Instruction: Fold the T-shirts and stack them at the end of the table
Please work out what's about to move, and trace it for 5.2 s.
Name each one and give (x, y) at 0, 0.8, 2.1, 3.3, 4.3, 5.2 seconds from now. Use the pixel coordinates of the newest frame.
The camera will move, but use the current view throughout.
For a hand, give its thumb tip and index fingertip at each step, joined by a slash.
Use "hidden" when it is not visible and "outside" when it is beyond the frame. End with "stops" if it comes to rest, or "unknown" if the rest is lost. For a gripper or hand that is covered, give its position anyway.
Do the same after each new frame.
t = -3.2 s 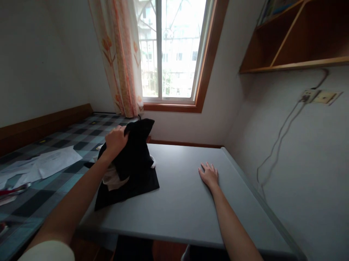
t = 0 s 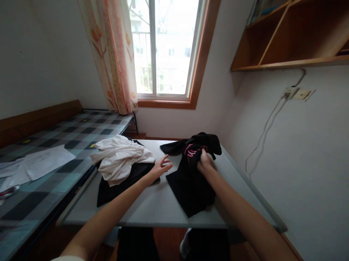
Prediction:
black T-shirt with pink lettering: (190, 169) (189, 176) (200, 182) (183, 175) (184, 174) (209, 161)
left hand: (173, 165)/(169, 155) (176, 160)/(178, 158) (183, 165)/(183, 157) (165, 146)/(166, 144) (149, 153)/(154, 152) (144, 119)/(153, 116)

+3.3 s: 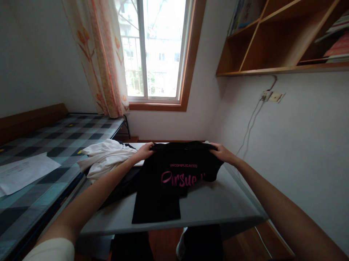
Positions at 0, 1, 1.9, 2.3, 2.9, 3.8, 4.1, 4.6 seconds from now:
black T-shirt with pink lettering: (174, 176) (176, 175) (197, 160) (188, 192) (186, 195) (184, 183) stops
left hand: (157, 148)/(157, 146) (141, 156)/(146, 155) (133, 123)/(143, 120) (150, 148)/(152, 147) (160, 153)/(159, 151) (154, 143)/(155, 141) (154, 143)/(155, 143) (154, 144)/(156, 146)
right hand: (205, 150)/(205, 150) (207, 183)/(206, 179) (244, 150)/(228, 140) (211, 156)/(212, 154) (204, 157)/(205, 157) (194, 156)/(194, 145) (210, 154)/(209, 154) (200, 156)/(201, 156)

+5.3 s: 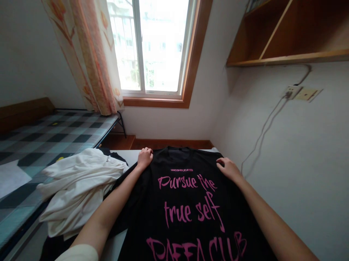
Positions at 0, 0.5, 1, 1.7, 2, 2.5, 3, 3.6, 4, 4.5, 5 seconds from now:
black T-shirt with pink lettering: (188, 212) (188, 211) (186, 213) (186, 213) (186, 214) (188, 213) (188, 212) (195, 208) stops
left hand: (151, 153)/(152, 154) (150, 153)/(153, 153) (151, 153)/(153, 153) (165, 164)/(163, 155) (168, 165)/(164, 154) (166, 166)/(166, 164) (180, 193)/(176, 175) (191, 186)/(185, 169) (149, 165)/(146, 158) (129, 151)/(124, 147) (155, 175)/(155, 164)
right hand: (218, 163)/(216, 162) (196, 159)/(201, 155) (196, 160)/(200, 155) (196, 160)/(200, 155) (197, 160)/(200, 155) (195, 166)/(195, 162) (202, 186)/(207, 175) unknown

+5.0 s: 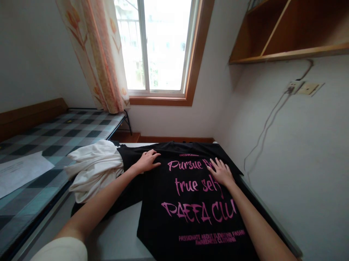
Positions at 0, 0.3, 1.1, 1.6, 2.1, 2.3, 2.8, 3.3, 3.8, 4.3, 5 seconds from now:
left hand: (159, 163)/(160, 154) (167, 171)/(168, 161) unknown

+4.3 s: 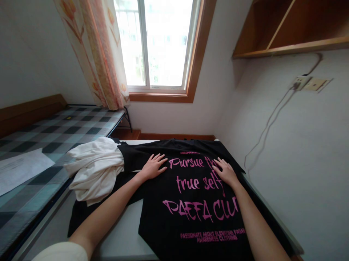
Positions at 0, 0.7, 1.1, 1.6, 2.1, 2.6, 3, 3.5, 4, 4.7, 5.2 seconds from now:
black T-shirt with pink lettering: (196, 191) (196, 191) (196, 191) (196, 191) (196, 194) (194, 200) (194, 198) (194, 196) (197, 191) (200, 182) (201, 183)
right hand: (213, 166)/(213, 160) (213, 166)/(213, 159) (213, 166)/(213, 160) (213, 167)/(213, 160) (212, 173)/(213, 164) (212, 179)/(213, 169) (210, 168)/(210, 164) (211, 146)/(212, 142) (223, 139)/(223, 138) (205, 146)/(208, 142) (202, 157)/(204, 151)

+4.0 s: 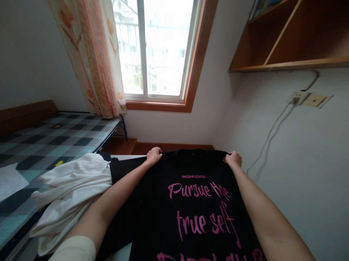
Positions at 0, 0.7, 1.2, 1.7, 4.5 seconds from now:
black T-shirt with pink lettering: (200, 219) (202, 206) (204, 208) (206, 212) (206, 212)
left hand: (162, 154)/(162, 154) (164, 158)/(161, 153) (163, 172)/(162, 163) (157, 188)/(159, 181) (152, 211)/(155, 202)
right hand: (227, 155)/(226, 153) (207, 162)/(209, 157) (204, 176)/(206, 168) (215, 199)/(213, 187) outside

